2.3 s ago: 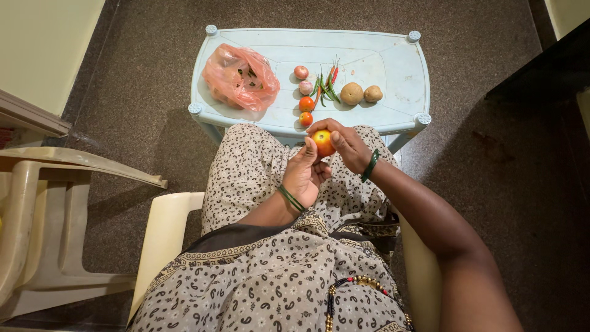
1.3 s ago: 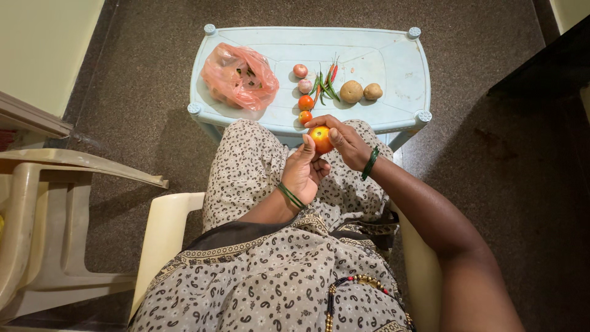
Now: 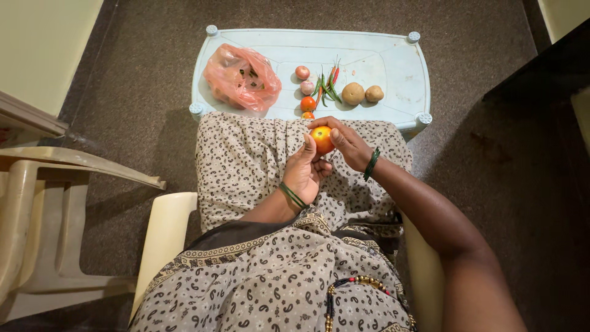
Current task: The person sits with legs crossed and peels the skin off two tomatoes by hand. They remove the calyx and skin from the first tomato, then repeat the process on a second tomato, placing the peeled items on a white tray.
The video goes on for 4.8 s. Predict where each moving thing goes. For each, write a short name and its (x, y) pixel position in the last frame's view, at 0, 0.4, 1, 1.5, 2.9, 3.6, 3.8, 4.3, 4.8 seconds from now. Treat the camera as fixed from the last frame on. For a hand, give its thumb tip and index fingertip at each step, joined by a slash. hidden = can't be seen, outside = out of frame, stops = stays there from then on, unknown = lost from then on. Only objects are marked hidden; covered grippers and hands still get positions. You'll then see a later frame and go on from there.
large orange-red tomato: (322, 140) (325, 134) (356, 118) (352, 101) (308, 96) stops
left hand: (305, 138)/(323, 142) (307, 132)/(324, 137) (339, 112)/(357, 122) (336, 95)/(355, 105) (298, 95)/(309, 104) stops
right hand: (334, 130)/(312, 128) (340, 124)/(313, 123) (377, 103)/(349, 105) (372, 79)/(346, 87) (311, 81)/(302, 85) (316, 83)/(304, 88) (314, 84)/(303, 90) (308, 84)/(299, 87) (308, 82)/(298, 82)

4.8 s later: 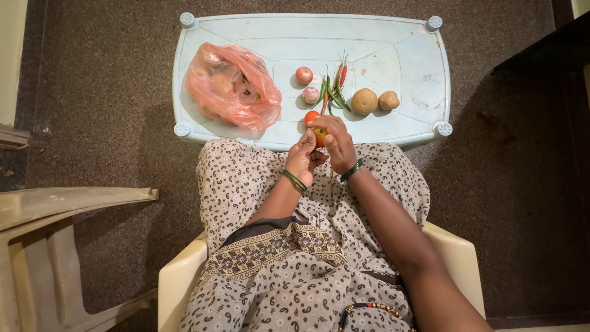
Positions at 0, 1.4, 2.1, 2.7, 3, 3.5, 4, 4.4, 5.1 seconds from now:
large orange-red tomato: (320, 137) (319, 136) (318, 133) (320, 133) (321, 133) (323, 134) (323, 135) (327, 137) (358, 121)
left hand: (310, 132)/(319, 133) (317, 139)/(317, 137) (312, 134)/(318, 133) (317, 140)/(318, 133) (315, 137)/(317, 133) (321, 136)/(326, 132) (322, 138)/(324, 135) (323, 137)/(326, 138) (316, 133)/(319, 135)
right hand: (329, 137)/(313, 126) (325, 125)/(315, 121) (319, 131)/(316, 119) (321, 128)/(315, 122) (319, 130)/(315, 122) (325, 126)/(321, 125) (327, 123)/(319, 129) (336, 120)/(323, 127) (377, 108)/(359, 110)

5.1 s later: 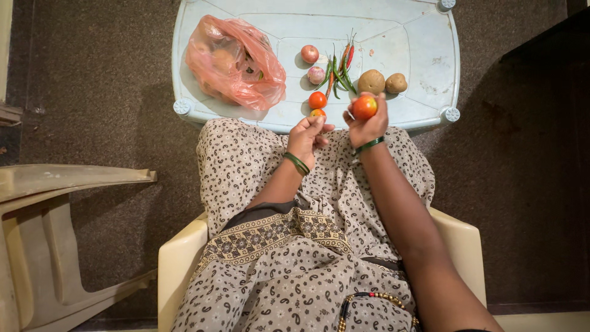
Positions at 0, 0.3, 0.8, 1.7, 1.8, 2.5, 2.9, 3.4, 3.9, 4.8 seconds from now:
large orange-red tomato: (364, 107) (363, 103) (336, 108) (324, 115) (324, 117) (321, 119) (319, 120) (318, 120) (324, 120) (333, 114)
left hand: (321, 119)/(323, 120) (315, 117)/(318, 119) (311, 115)/(317, 117) (317, 119)/(317, 117) (316, 119)/(316, 118) (316, 118)/(316, 121) (309, 112)/(313, 123) (316, 121)/(312, 115) (329, 118)/(312, 112) (336, 114)/(323, 107)
right hand: (384, 94)/(365, 96) (370, 92)/(363, 92) (328, 113)/(336, 94) (317, 124)/(323, 103) (316, 126)/(322, 105) (314, 130)/(318, 108) (312, 134)/(315, 108) (311, 132)/(317, 108) (320, 132)/(326, 108) (325, 124)/(338, 102)

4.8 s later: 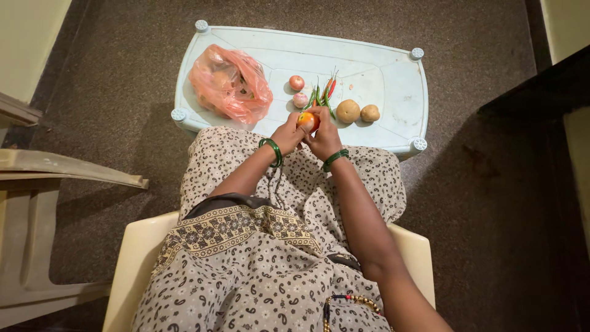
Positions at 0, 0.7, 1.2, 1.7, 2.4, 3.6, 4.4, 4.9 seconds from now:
large orange-red tomato: (309, 123) (307, 126) (306, 123) (301, 124) (296, 121) stops
left hand: (311, 122)/(303, 119) (306, 133)/(299, 120) (313, 130)/(302, 114) (307, 129)/(298, 119) (303, 127)/(294, 114) (302, 125)/(295, 111) (298, 123)/(299, 113) (293, 115)/(297, 112)
right hand: (301, 130)/(312, 110) (299, 137)/(304, 112) (300, 133)/(306, 109) (294, 133)/(300, 110) (291, 130)/(296, 108) (295, 128)/(297, 101) (303, 120)/(302, 120) (296, 120)/(299, 110)

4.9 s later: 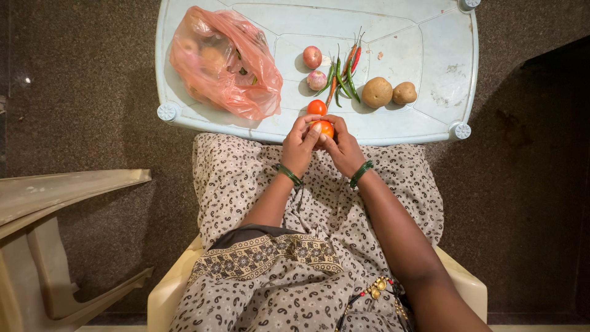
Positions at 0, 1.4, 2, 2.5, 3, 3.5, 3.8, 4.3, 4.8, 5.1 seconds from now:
large orange-red tomato: (322, 132) (331, 137) (326, 145) (329, 144) (328, 143) (327, 144) (332, 143) (325, 147) stops
left hand: (317, 126)/(319, 118) (327, 139)/(328, 126) (317, 132)/(324, 134) (330, 140)/(323, 125) (318, 133)/(328, 138) (323, 138)/(322, 132) (335, 143)/(327, 127) (309, 131)/(323, 149) (325, 141)/(318, 135) (325, 142)/(319, 135)
right hand: (322, 134)/(323, 117) (332, 125)/(338, 126) (322, 137)/(328, 130) (340, 124)/(328, 138) (328, 136)/(331, 128) (333, 134)/(331, 136) (343, 129)/(328, 142) (319, 146)/(324, 130) (335, 131)/(325, 144) (336, 130)/(325, 143)

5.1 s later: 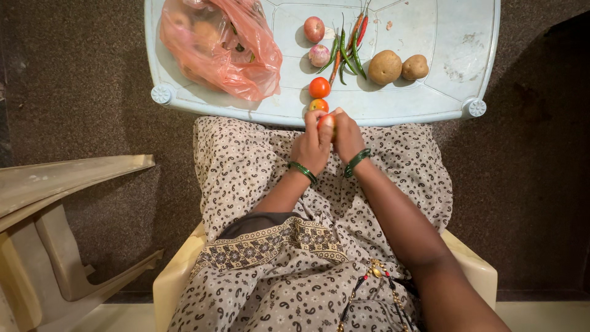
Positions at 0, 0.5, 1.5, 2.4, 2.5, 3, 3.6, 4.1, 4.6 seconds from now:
left hand: (329, 121)/(322, 114) (321, 118)/(320, 115) (318, 115)/(322, 117) (313, 114)/(327, 122) (317, 115)/(325, 120) (338, 127)/(323, 112) (310, 112)/(323, 119) (334, 126)/(320, 114) (326, 121)/(320, 117)
right hand: (341, 109)/(329, 124) (332, 112)/(331, 111) (328, 121)/(330, 115) (326, 120)/(331, 111) (327, 117)/(333, 111) (336, 111)/(324, 127) (322, 121)/(332, 109) (341, 107)/(326, 123) (338, 108)/(335, 119)

